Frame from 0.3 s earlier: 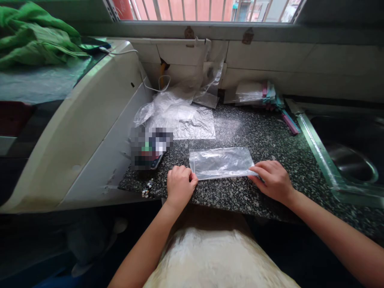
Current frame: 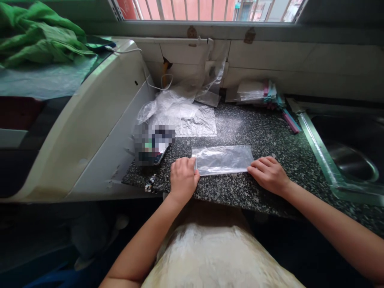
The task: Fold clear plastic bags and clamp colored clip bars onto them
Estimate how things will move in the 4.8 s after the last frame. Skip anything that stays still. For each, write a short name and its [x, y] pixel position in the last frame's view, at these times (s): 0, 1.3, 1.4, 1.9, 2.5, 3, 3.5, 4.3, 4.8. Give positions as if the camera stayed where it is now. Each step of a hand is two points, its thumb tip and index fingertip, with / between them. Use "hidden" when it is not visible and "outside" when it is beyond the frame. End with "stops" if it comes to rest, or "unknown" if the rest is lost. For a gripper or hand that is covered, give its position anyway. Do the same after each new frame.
small clear plastic bag: [223, 160] [232, 149] [232, 152] [228, 173] [227, 184] [231, 176] [228, 181] [221, 169] [221, 161]
left hand: [195, 169]/[196, 167] [206, 126]/[202, 133] [206, 127]/[202, 134] [216, 141]/[212, 146] [220, 148]/[214, 152] [217, 146]/[210, 151] [220, 146]/[215, 150] [220, 140]/[215, 146] [218, 138]/[214, 142]
right hand: [250, 169]/[249, 172] [268, 142]/[272, 150] [267, 144]/[272, 152] [241, 162]/[248, 167] [226, 160]/[231, 164] [231, 147]/[235, 152] [233, 145]/[237, 149] [238, 139]/[241, 143] [233, 144]/[234, 148]

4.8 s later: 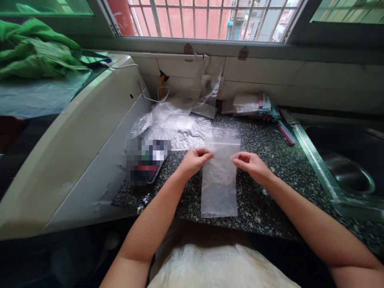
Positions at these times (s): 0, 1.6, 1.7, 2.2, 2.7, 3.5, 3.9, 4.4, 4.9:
small clear plastic bag: [220, 178] [213, 184] [212, 183] [211, 187] [209, 188] [208, 188] [210, 184] [213, 188] [215, 191]
teal clip bar: [284, 134] [284, 134] [284, 134] [281, 134] [283, 133] [291, 132] [257, 131] [228, 154] [229, 156]
pink clip bar: [287, 134] hidden [285, 131] [282, 131] [277, 135] stops

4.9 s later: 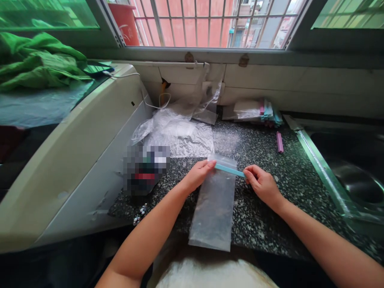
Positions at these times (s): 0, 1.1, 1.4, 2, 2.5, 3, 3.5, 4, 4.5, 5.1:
small clear plastic bag: [215, 202] [213, 204] [214, 205] [210, 196] [210, 193] [210, 193] [211, 194] [216, 196] [218, 202] [218, 200]
teal clip bar: [228, 169] [228, 169] [228, 169] [243, 168] [255, 167] [257, 167] [257, 170] [266, 162] [253, 173] [250, 174]
left hand: [218, 163]/[215, 172] [216, 158]/[212, 172] [215, 158]/[213, 171] [208, 154]/[205, 166] [207, 153]/[206, 164] [205, 152]/[206, 161] [210, 153]/[209, 163] [215, 164]/[215, 164] [221, 166]/[220, 171] [219, 164]/[218, 165]
right hand: [244, 171]/[244, 175] [242, 176]/[240, 174] [242, 175]/[241, 173] [250, 170]/[251, 170] [252, 166]/[250, 164] [250, 167]/[248, 164] [249, 169]/[248, 168] [259, 161]/[259, 160] [250, 172]/[250, 171] [247, 175]/[246, 173]

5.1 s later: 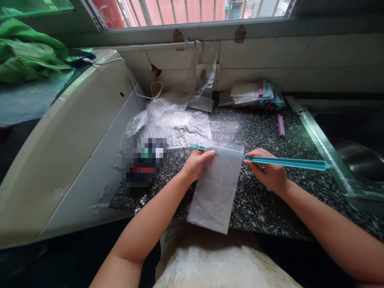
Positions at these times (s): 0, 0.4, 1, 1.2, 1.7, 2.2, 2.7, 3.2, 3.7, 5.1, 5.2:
small clear plastic bag: [217, 187] [218, 187] [219, 188] [219, 189] [220, 190] [219, 193] [218, 196] [219, 194] [222, 178] [229, 181] [228, 177]
teal clip bar: [247, 158] [245, 157] [228, 157] [220, 156] [218, 152] [223, 158] [224, 159] [225, 158] [234, 147] [217, 146] [215, 143]
left hand: [216, 151]/[216, 153] [216, 151]/[214, 153] [217, 152]/[215, 158] [220, 155]/[215, 161] [217, 157]/[216, 159] [218, 154]/[211, 163] [220, 155]/[213, 162] [219, 155]/[215, 160] [224, 163]/[214, 169] [211, 148]/[208, 153] [209, 146]/[205, 150]
right hand: [246, 161]/[245, 158] [250, 161]/[245, 155] [250, 163]/[244, 159] [248, 162]/[240, 158] [249, 160]/[237, 156] [244, 162]/[242, 155] [241, 165]/[242, 165] [242, 163]/[243, 165] [250, 155]/[253, 159] [238, 165]/[244, 172] [238, 167]/[244, 174]

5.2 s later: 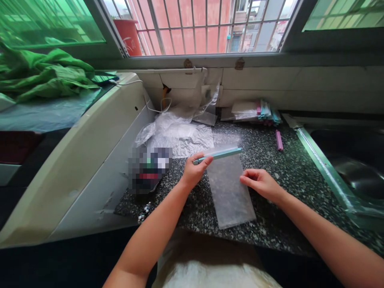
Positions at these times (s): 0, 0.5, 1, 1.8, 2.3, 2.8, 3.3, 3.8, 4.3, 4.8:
small clear plastic bag: [230, 187] [223, 175] [221, 178] [219, 207] [235, 169] [253, 105] [253, 112] [248, 111] stops
teal clip bar: [218, 154] [205, 146] [207, 148] [227, 172] [247, 145] [275, 101] [273, 109] [267, 108] [269, 112] [269, 112]
left hand: [213, 157]/[208, 161] [200, 148]/[195, 153] [202, 149]/[196, 157] [226, 171]/[218, 172] [228, 168]/[223, 170] [234, 108]/[233, 111] [234, 108]/[236, 106] [234, 115]/[229, 108] [207, 114]/[207, 112] [171, 130]/[171, 126]
right hand: [240, 178]/[246, 185] [241, 188]/[253, 194] [244, 204]/[250, 206] [240, 178]/[241, 173] [258, 153]/[260, 152] [274, 114]/[278, 115] [271, 108]/[273, 103] [268, 111]/[270, 110] [237, 118]/[237, 121] [184, 124]/[184, 124]

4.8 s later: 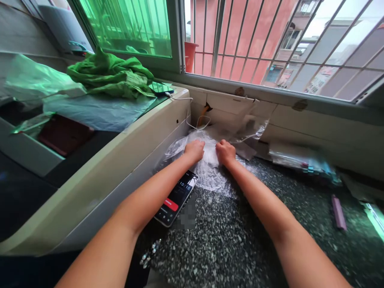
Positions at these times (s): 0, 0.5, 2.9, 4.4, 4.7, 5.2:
large clear plastic bag: [228, 134] [233, 146] outside outside outside outside
left hand: [203, 151]/[204, 146] [209, 145]/[208, 145] outside outside outside outside
right hand: [218, 148]/[217, 148] [253, 159]/[250, 160] unknown

